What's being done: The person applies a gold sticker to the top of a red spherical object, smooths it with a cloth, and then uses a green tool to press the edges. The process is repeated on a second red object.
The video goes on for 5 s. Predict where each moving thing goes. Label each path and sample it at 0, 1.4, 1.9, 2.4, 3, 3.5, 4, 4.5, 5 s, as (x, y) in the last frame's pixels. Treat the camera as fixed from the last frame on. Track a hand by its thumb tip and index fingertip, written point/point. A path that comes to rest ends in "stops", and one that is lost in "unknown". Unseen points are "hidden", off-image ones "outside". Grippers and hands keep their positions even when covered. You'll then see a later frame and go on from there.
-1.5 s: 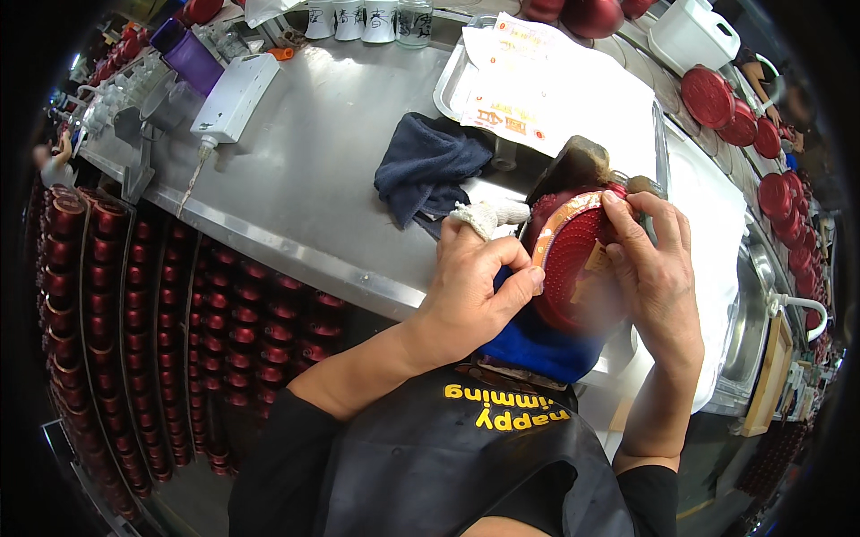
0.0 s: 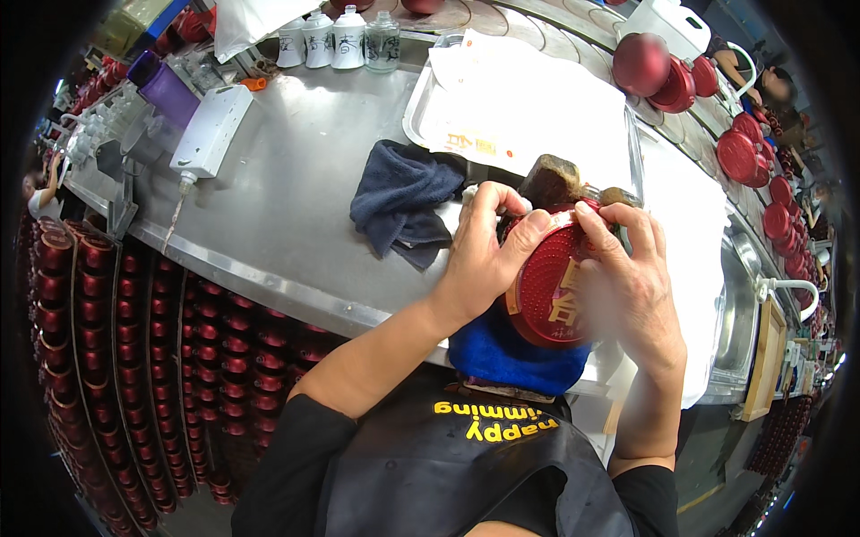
gold ring-shaped sticker strip: (544, 228) (535, 230) (566, 217) (602, 231) (625, 259) (619, 269) (620, 277) stops
round red bottle with gold characters: (558, 275) (555, 273) (561, 274) (559, 282) (569, 291) (570, 295) (564, 293) stops
left hand: (541, 224)/(519, 214) (523, 309)/(505, 217) (531, 349)/(537, 251) (586, 280)/(594, 214) (603, 301)/(605, 235) (605, 309)/(614, 248) (597, 311)/(614, 243) stops
right hand: (592, 263)/(579, 212) (595, 253)/(586, 212) (610, 261)/(612, 212) (606, 295)/(615, 252) (621, 303)/(624, 294) (612, 302)/(616, 292) (626, 307)/(617, 319) (605, 317)/(604, 322) (600, 320)/(603, 320)

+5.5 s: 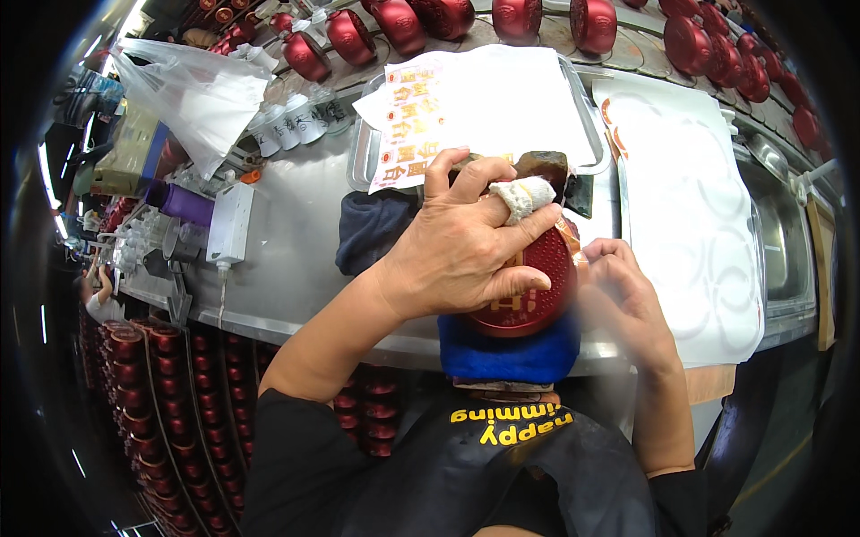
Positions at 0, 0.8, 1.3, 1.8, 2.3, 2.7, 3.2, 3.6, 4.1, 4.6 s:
gold ring-shaped sticker strip: (568, 238) (572, 255) (540, 204) (543, 205) (534, 200) (529, 198) (528, 196) (529, 194) (564, 229) (531, 196)
round red bottle with gold characters: (516, 274) (519, 275) (507, 259) stops
left hand: (546, 283)/(546, 211) (557, 291)/(562, 219) (550, 352)/(541, 316) (542, 340)/(572, 300) (548, 353)/(553, 309) (561, 340)/(557, 301) (548, 332)/(549, 320) (524, 329)/(531, 319) (544, 263)/(573, 206) (525, 346)/(530, 323)
right hand: (582, 296)/(582, 293) (568, 348)/(571, 339) (595, 328)/(588, 294) (565, 369)/(553, 335) (603, 300)/(577, 247) (598, 292)/(570, 245) (594, 317)/(570, 271) (598, 322)/(569, 275) (603, 315)/(599, 266) (593, 323)/(575, 275)

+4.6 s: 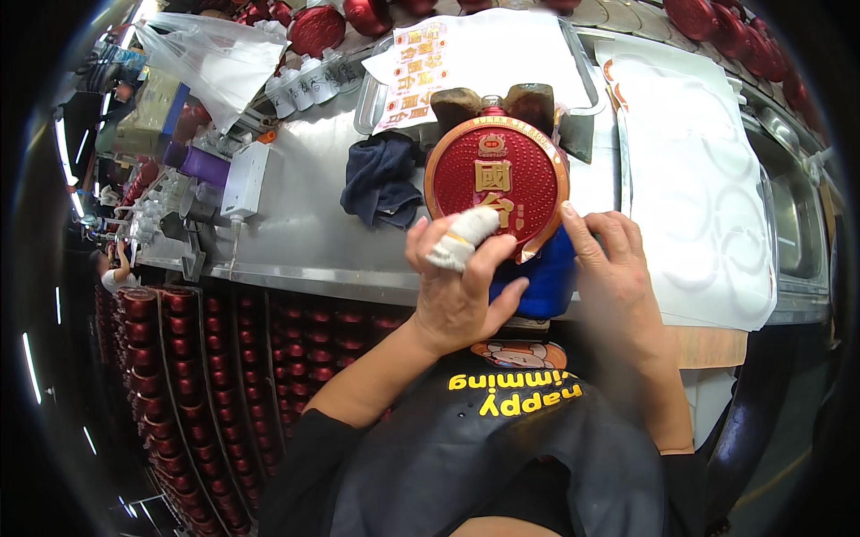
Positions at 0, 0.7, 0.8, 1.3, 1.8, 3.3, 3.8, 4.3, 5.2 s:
left hand: (520, 281)/(522, 249) (529, 253)/(524, 224) (529, 252)/(523, 225) (485, 259)/(481, 256) (506, 264)/(508, 255) (518, 269)/(507, 220) (471, 252)/(441, 235) (466, 241)/(457, 239) (511, 253)/(427, 182)
right hand: (592, 263)/(568, 203) (588, 266)/(558, 207) (587, 266)/(558, 207) (584, 267)/(557, 207) (584, 267)/(557, 206) (585, 283)/(545, 232) (574, 294)/(526, 249) (572, 292)/(525, 250) (582, 295)/(536, 248)

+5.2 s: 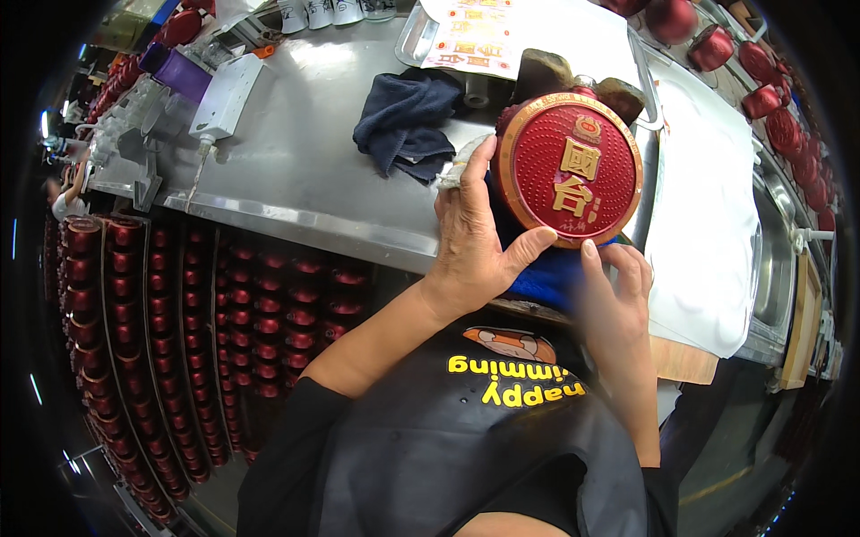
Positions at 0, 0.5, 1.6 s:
right hand: (600, 295)/(580, 242) (579, 258)/(642, 200) (565, 236)/(636, 178)

